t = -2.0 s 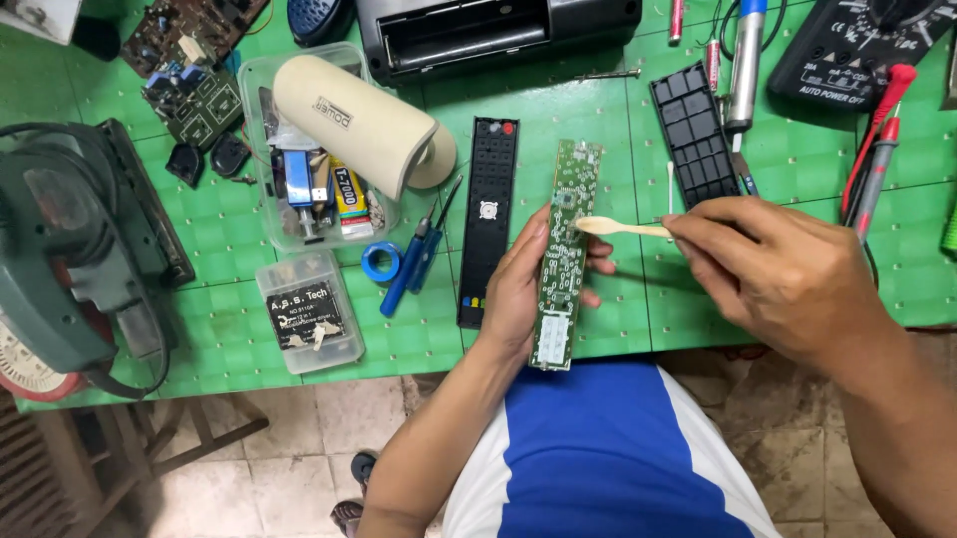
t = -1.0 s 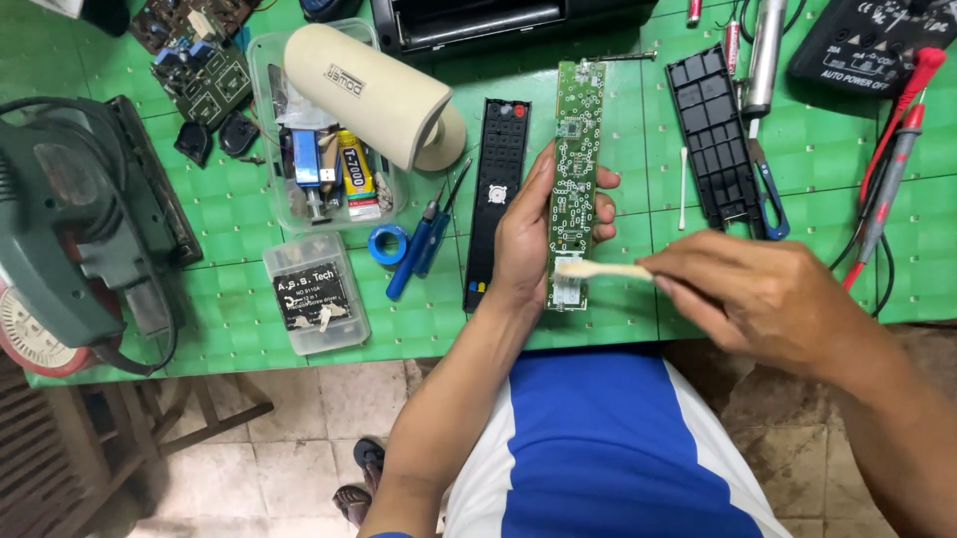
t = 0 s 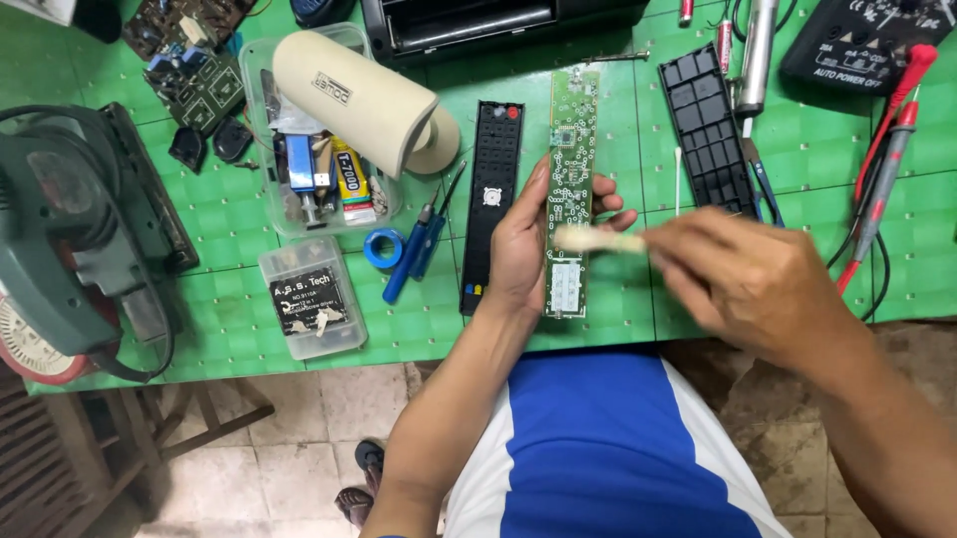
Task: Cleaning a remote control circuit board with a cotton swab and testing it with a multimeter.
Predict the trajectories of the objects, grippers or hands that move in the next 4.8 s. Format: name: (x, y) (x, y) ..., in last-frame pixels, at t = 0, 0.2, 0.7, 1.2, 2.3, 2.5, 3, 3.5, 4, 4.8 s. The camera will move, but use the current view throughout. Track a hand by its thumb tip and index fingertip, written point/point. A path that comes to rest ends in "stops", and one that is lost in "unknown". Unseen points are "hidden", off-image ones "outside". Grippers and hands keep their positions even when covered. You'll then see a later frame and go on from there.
green remote circuit board: (570, 191) (568, 197) (570, 195) (580, 202) (580, 209) (575, 200) (567, 206) (561, 215) (560, 214) (576, 215)
cream and teal toothbrush: (650, 245) (665, 220) (669, 205) (679, 170) (677, 113) (670, 147) (931, 215) outside (948, 165) hidden
left hand: (548, 172)/(582, 163) (547, 174)/(575, 165) (546, 177)/(575, 168) (555, 187)/(590, 170) (557, 186)/(588, 178) (551, 182)/(582, 165) (541, 187)/(574, 172) (541, 200)/(550, 201) (542, 208)/(550, 179) (564, 207)/(545, 157)
right hand: (651, 267)/(641, 251) (667, 235)/(659, 217) (670, 217)/(666, 199) (685, 181)/(679, 163) (692, 128)/(685, 113) (680, 156)/(678, 141) (931, 224)/(929, 204) (955, 203)/outside (906, 183)/(922, 161) outside/(931, 9)

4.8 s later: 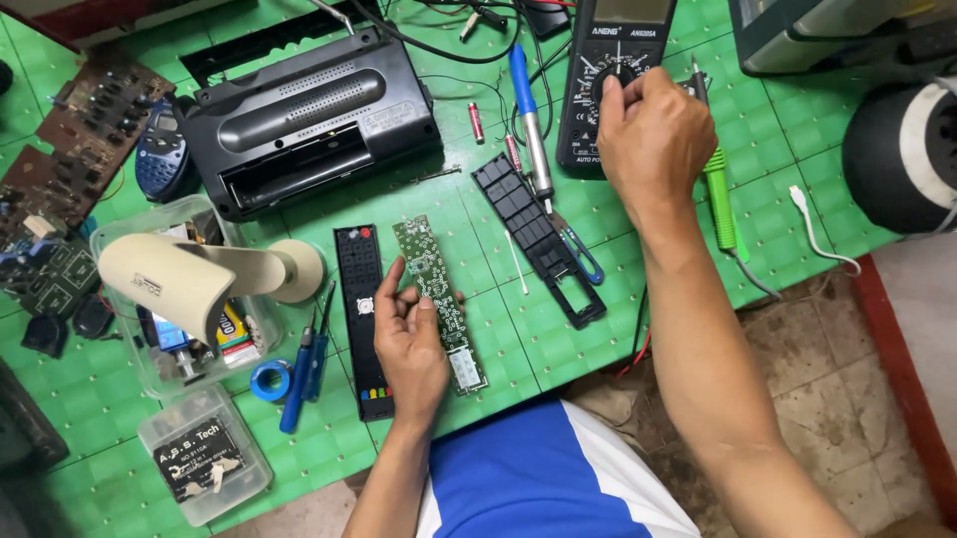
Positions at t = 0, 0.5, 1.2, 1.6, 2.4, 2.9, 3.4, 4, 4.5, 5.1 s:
green remote circuit board: (438, 303) (439, 303) (439, 303) (437, 302) (438, 301) (436, 298) (442, 297) (437, 301) (442, 307) (452, 318)
red and grey test probe: (653, 230) (653, 230) (653, 230) (653, 230) (653, 230) (648, 215) (658, 218) (668, 220) (664, 213) (688, 214)
black test probe: (646, 233) (646, 233) (646, 233) (646, 233) (646, 233) (638, 221) (646, 224) (665, 237) (650, 215) (681, 221)
left hand: (425, 300)/(399, 262) (424, 301)/(398, 262) (424, 302)/(396, 263) (423, 302)/(397, 263) (426, 304)/(400, 266) (415, 309)/(391, 267) (420, 307)/(397, 266) (419, 308)/(393, 267) (425, 320)/(408, 279) (437, 330)/(425, 297)
right hand: (613, 81)/(631, 107) (616, 79)/(628, 106) (615, 76)/(625, 109) (618, 75)/(621, 110) (720, 207)/(730, 205) (648, 236)/(669, 233) (656, 237)/(674, 228) (673, 248)/(677, 201) (650, 235)/(655, 219) (684, 248)/(674, 237)

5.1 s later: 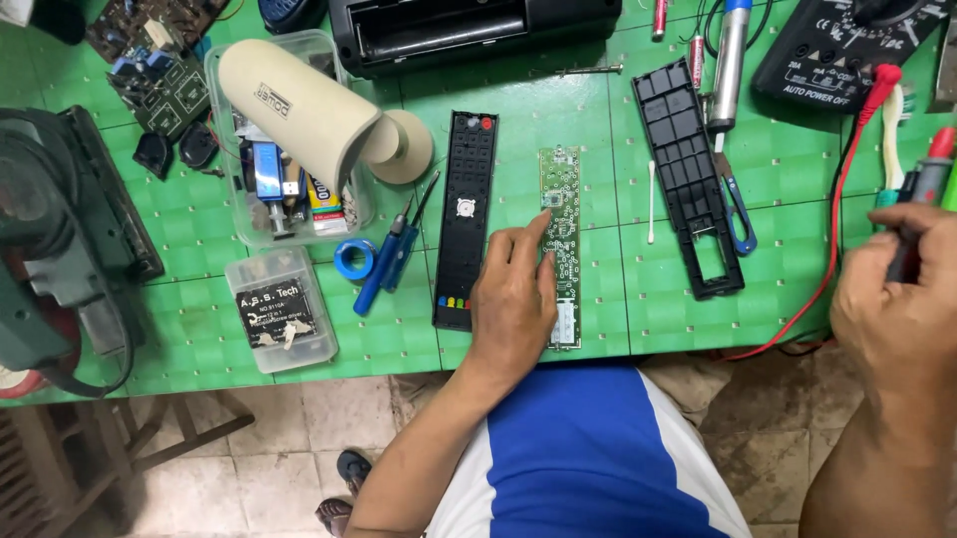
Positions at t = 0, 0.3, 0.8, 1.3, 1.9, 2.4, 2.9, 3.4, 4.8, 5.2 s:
red and grey test probe: (924, 194) (867, 239) (762, 321) (701, 324) (696, 313) (668, 299) (643, 294) (638, 307) (713, 277) (663, 239)
black test probe: (906, 202) (846, 248) (737, 331) (678, 341) (668, 315) (639, 309) (625, 322) (546, 266) (511, 245) (500, 220)
left hand: (545, 254)/(546, 215) (544, 258)/(541, 225) (664, 385)/(675, 388) (668, 424)/(678, 423) (644, 389)/(652, 362) (617, 373)/(623, 364) (624, 365)/(628, 349) (531, 301)/(520, 286) (524, 246)/(509, 235) (507, 215)/(501, 209)
right hand: (890, 239)/(880, 221) (905, 274)/(887, 247) (708, 360)/(726, 354) (660, 399)/(659, 376) (660, 360)/(649, 339) (645, 356)/(624, 325) (643, 348)/(614, 323) (640, 334)/(639, 279) (683, 257)/(704, 239) (634, 213)/(635, 186)

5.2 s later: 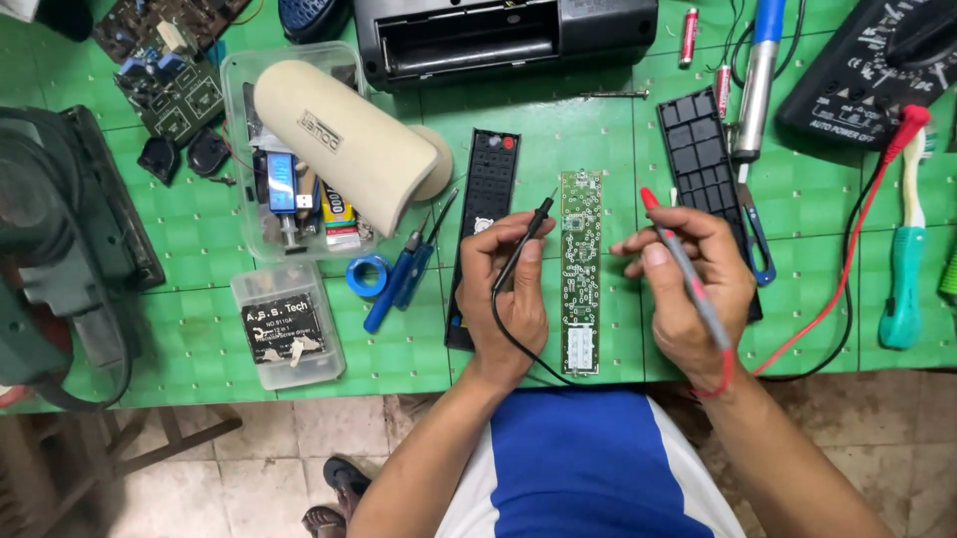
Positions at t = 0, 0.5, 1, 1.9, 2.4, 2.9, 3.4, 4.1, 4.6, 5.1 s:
red and grey test probe: (688, 272) (668, 263) (642, 245) (660, 255) (674, 255) (676, 257) (661, 254) stops
black test probe: (522, 245) (514, 205) (526, 207) (531, 213) (526, 206) (524, 223) (529, 213) (536, 216) stops
left hand: (529, 240)/(522, 234) (528, 195)/(529, 180) (536, 199)/(530, 177) (552, 201)/(542, 194) (550, 196)/(541, 192) (543, 210)/(531, 202) (553, 199)/(539, 192) (558, 203)/(550, 195) stops
right hand: (657, 243)/(658, 215) (637, 226)/(632, 209) (616, 219)/(613, 203) (632, 225)/(640, 204) (644, 221)/(648, 212) (645, 222)/(647, 215) (631, 216)/(633, 207) stops

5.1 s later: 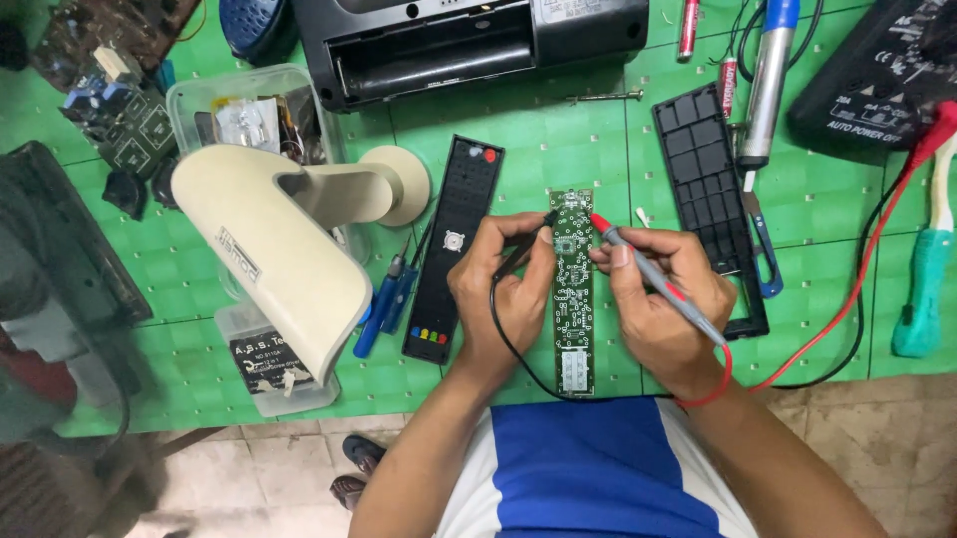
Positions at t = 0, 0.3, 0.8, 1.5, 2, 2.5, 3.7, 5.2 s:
red and grey test probe: (659, 281) (657, 280) (661, 283) (665, 291) (670, 310) stops
right hand: (625, 240)/(626, 232) (624, 240)/(624, 232) (628, 243)/(627, 235) (625, 252)/(625, 245) (628, 270)/(627, 265) stops

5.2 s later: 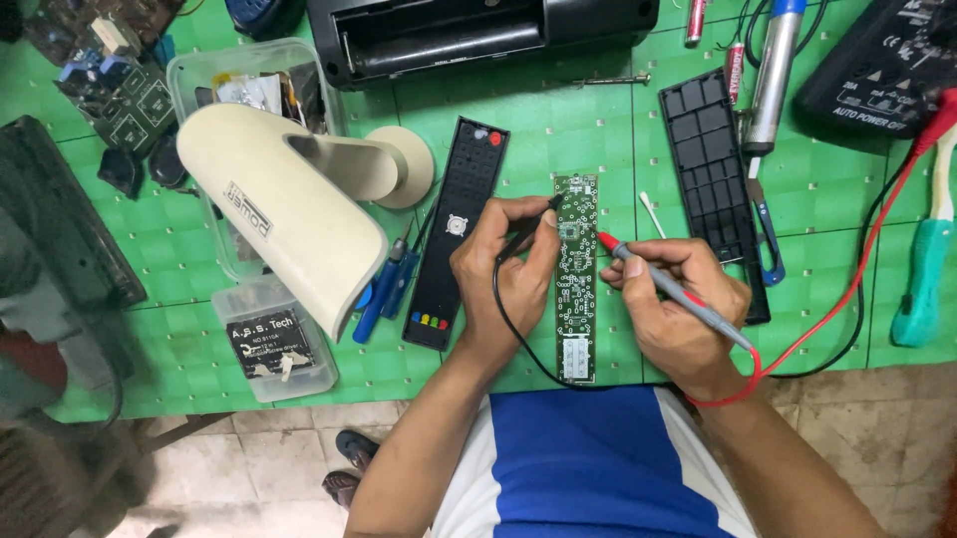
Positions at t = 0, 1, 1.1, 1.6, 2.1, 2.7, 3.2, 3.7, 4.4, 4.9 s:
red and grey test probe: (674, 288) (673, 290) (672, 289) (679, 292) (676, 291) (673, 291) (698, 324) (682, 342) stops
right hand: (635, 251)/(632, 247) (632, 251)/(629, 247) (631, 251)/(629, 247) (636, 253)/(633, 250) (634, 252)/(632, 248) (631, 255)/(630, 251) (648, 286)/(645, 280) (635, 309)/(634, 305) stops

